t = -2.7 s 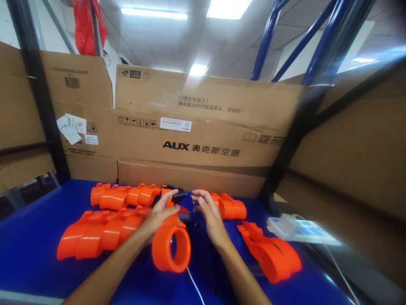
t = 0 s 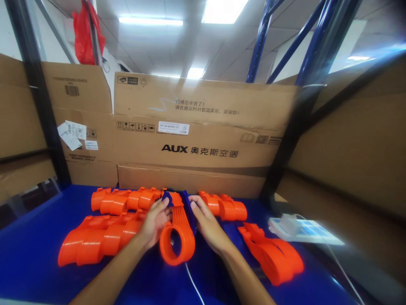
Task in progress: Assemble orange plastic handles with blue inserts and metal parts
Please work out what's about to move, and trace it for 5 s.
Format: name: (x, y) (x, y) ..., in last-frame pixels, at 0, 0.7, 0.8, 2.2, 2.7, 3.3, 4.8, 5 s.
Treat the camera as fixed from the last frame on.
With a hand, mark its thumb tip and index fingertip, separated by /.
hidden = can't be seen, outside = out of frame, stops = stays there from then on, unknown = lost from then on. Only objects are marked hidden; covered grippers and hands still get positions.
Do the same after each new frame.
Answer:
orange plastic handle: (178, 230) (187, 217) (187, 218) (185, 219) (185, 221) (177, 207) (175, 204) (172, 202)
blue plastic cover plate: (189, 210) (188, 203) (188, 203) (187, 205) (186, 204) (187, 210) (169, 195) (167, 194)
left hand: (169, 198)/(173, 199) (173, 203)/(172, 195) (173, 202)/(171, 195) (174, 201)/(172, 195) (172, 200)/(170, 197) (174, 204)/(171, 189) (160, 192)/(160, 194) (157, 190)/(159, 194)
right hand: (192, 202)/(186, 201) (192, 207)/(189, 197) (192, 207)/(189, 197) (190, 208)/(187, 199) (189, 207)/(185, 201) (184, 219)/(185, 195) (187, 220)/(187, 193) (183, 225)/(183, 199)

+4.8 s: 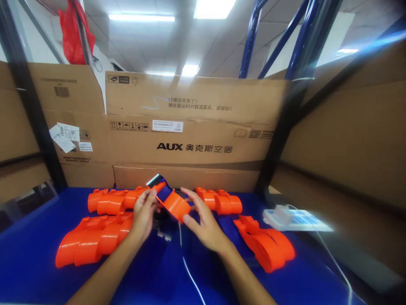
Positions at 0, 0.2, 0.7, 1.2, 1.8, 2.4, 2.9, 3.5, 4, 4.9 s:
orange plastic handle: (170, 201) (167, 199) (195, 192) (189, 200) stops
orange plastic handle: (206, 198) (206, 198) hidden hidden (207, 196) (212, 187) (170, 206) (151, 203) (154, 205) (160, 211)
left hand: (155, 190)/(156, 192) (153, 188)/(156, 192) (160, 192)/(164, 190) (160, 192)/(164, 192) (161, 194)/(164, 193) (161, 194)/(165, 193) (164, 193)/(167, 191) (145, 188)/(153, 191) (149, 188)/(156, 193) (158, 191)/(165, 200)
right hand: (182, 215)/(182, 190) (178, 221)/(178, 196) (200, 190)/(204, 186) (197, 193)/(201, 187) (210, 206)/(205, 191) (213, 198)/(209, 180) (173, 228)/(165, 202) (166, 228)/(161, 219) (170, 222)/(169, 223) (180, 214)/(180, 214)

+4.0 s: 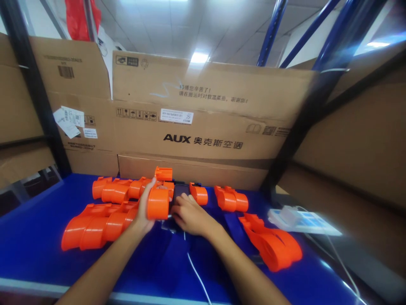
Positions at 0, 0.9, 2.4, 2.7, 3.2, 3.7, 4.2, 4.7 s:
orange plastic handle: (159, 197) (166, 203) (171, 219) (172, 213) (176, 218) (176, 217) (177, 216) (178, 220)
flat metal blade: hidden (181, 204) (196, 191) (197, 186) (199, 183) (193, 184) (187, 182) (185, 185)
left hand: (155, 179)/(162, 184) (165, 183)/(171, 192) (170, 192)/(183, 197) (171, 189)/(179, 190) (174, 190)/(175, 188) unknown
right hand: (175, 215)/(174, 215) (186, 208)/(186, 208) (192, 193)/(193, 183) (200, 186)/(197, 187) (203, 185)/(200, 184) (197, 188)/(192, 192) (199, 189)/(194, 184) (203, 191)/(199, 190)

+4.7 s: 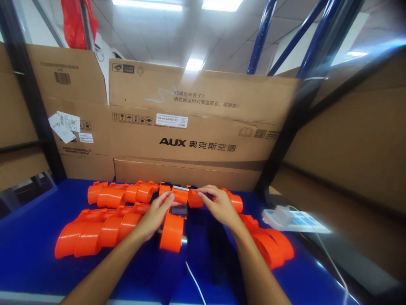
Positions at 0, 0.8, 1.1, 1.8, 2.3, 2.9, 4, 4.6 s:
glossy black clip: hidden hidden (202, 199) (183, 194) (179, 192) (176, 192) stops
small blue insert: hidden hidden hidden hidden hidden (190, 214) (193, 194) (189, 192)
left hand: (173, 193)/(177, 193) (171, 192)/(177, 192) (171, 192)/(176, 194) (178, 200)/(180, 196) (180, 203)/(179, 196) (178, 200)/(177, 196) stops
right hand: (198, 194)/(194, 193) (207, 221)/(202, 219) (203, 203)/(200, 199) (191, 200)/(185, 190) (192, 198)/(186, 184) (194, 220)/(193, 216) (197, 187)/(195, 187) (189, 195)/(192, 191)

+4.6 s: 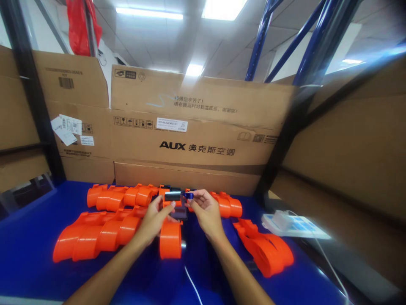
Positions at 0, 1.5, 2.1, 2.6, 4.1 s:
orange plastic handle: (171, 230) (171, 227) (174, 240) (174, 243) (178, 236)
small blue insert: (188, 196) (179, 198) (184, 203) (178, 206) (169, 202)
left hand: (176, 202)/(174, 198) (174, 201)/(172, 196) (181, 208)/(182, 200) (181, 207)/(185, 204) (172, 201)/(176, 197)
right hand: (188, 199)/(192, 195) (183, 208)/(178, 191) (189, 197)/(181, 191) (180, 205)/(185, 200) (186, 201)/(181, 192)

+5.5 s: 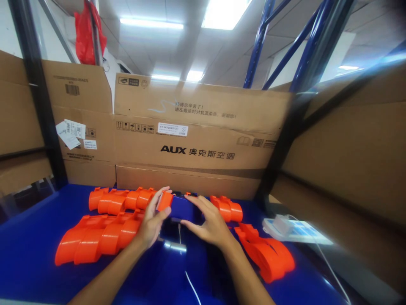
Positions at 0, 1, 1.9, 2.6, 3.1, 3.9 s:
orange plastic handle: (173, 205) (173, 203) (168, 206) (213, 196) (210, 205) (210, 205)
blue plastic cover plate: (183, 208) (178, 212) (162, 196) hidden hidden hidden
left hand: (169, 207)/(167, 189) (170, 206)/(162, 194) (155, 192)/(162, 197) stops
right hand: (185, 220)/(186, 196) (183, 221)/(183, 198) (180, 225)/(183, 201) (213, 191)/(224, 190) (217, 195)/(219, 195) (222, 208)/(228, 203)

